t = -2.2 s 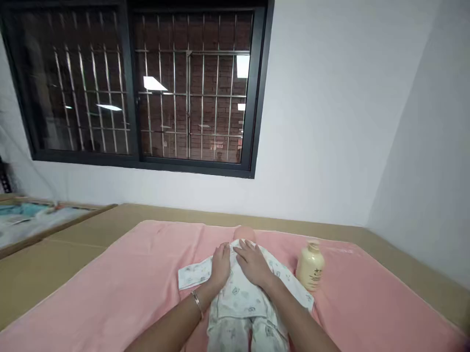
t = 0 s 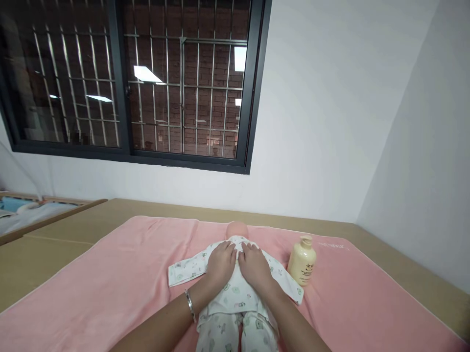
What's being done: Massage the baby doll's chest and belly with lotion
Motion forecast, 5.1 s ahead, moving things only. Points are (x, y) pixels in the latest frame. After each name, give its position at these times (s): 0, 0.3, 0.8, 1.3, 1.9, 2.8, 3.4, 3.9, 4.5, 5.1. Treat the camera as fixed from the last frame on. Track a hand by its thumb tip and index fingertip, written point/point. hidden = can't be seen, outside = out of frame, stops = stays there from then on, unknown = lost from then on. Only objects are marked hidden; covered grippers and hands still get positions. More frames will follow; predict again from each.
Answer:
left hand: (233, 250)/(236, 248) (233, 250)/(230, 240) (234, 250)/(233, 240) (233, 249)/(233, 240) (233, 250)/(235, 247) (232, 250)/(232, 243) (232, 251)/(232, 248) (233, 250)/(235, 246) (233, 250)/(233, 243) (233, 250)/(233, 241)

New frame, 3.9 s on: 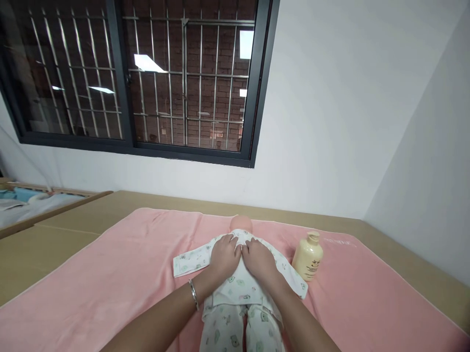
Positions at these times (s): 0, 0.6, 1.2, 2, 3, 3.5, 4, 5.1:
right hand: (245, 245)/(244, 247) (245, 242)/(245, 241) (247, 242)/(248, 236) (246, 246)/(244, 246) (248, 242)/(248, 239) (246, 242)/(249, 239) (247, 242)/(246, 237) (246, 243)/(244, 235)

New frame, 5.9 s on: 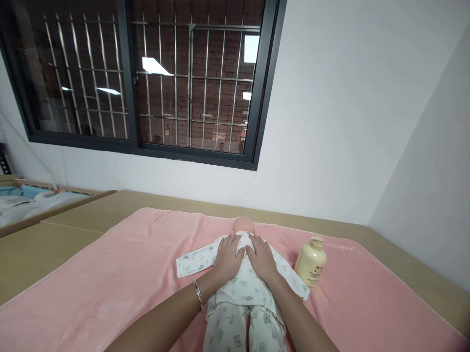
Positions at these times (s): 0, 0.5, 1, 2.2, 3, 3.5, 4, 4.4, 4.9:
left hand: (241, 247)/(241, 236) (241, 248)/(243, 240) (239, 245)/(239, 237) (238, 248)/(242, 240) (236, 248)/(240, 238) (238, 249)/(239, 238) (240, 249)/(240, 237) (242, 250)/(239, 238) (241, 252)/(245, 250)
right hand: (248, 245)/(248, 234) (247, 247)/(250, 238) (246, 248)/(250, 236) (247, 246)/(250, 242) (249, 245)/(253, 237) (250, 245)/(251, 237) (250, 245)/(252, 237) (249, 247)/(255, 241) (250, 249)/(254, 242)

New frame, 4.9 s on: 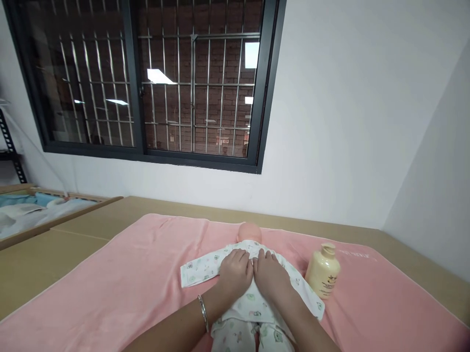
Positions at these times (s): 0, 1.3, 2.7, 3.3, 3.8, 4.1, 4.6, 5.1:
left hand: (247, 260)/(252, 258) (242, 253)/(244, 244) (238, 252)/(237, 239) (258, 233)/(266, 233) (291, 234)/(313, 244) (294, 234)/(320, 243) (293, 242)/(320, 257) (269, 245)/(287, 259)
right hand: (257, 257)/(260, 249) (255, 257)/(252, 243) (250, 258)/(248, 245) (302, 229)/(303, 218) (313, 246)/(312, 237) (313, 247)/(311, 244) (314, 247)/(311, 245) (308, 250)/(312, 263)

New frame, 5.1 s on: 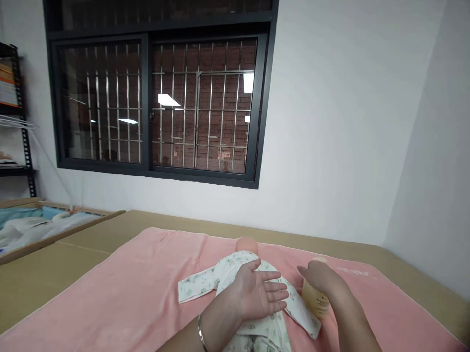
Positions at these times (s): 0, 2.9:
left hand: (262, 258)/(280, 272) (232, 249)/(224, 239)
right hand: (302, 265)/(306, 278) (233, 269)/(234, 247)

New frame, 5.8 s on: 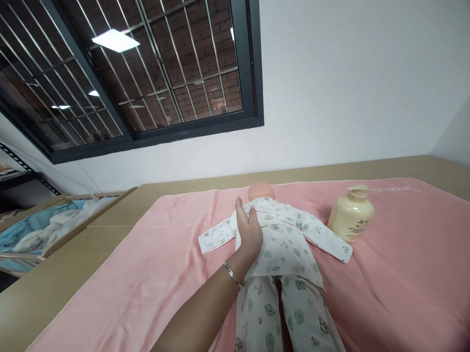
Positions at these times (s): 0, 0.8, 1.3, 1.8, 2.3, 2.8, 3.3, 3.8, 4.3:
left hand: (249, 206)/(238, 196) (255, 206)/(243, 195) (261, 213)/(263, 205) (267, 214)/(260, 201) (266, 213)/(262, 201) (266, 213)/(262, 201) (265, 214)/(265, 208) (267, 213)/(262, 201) (265, 212)/(262, 207)

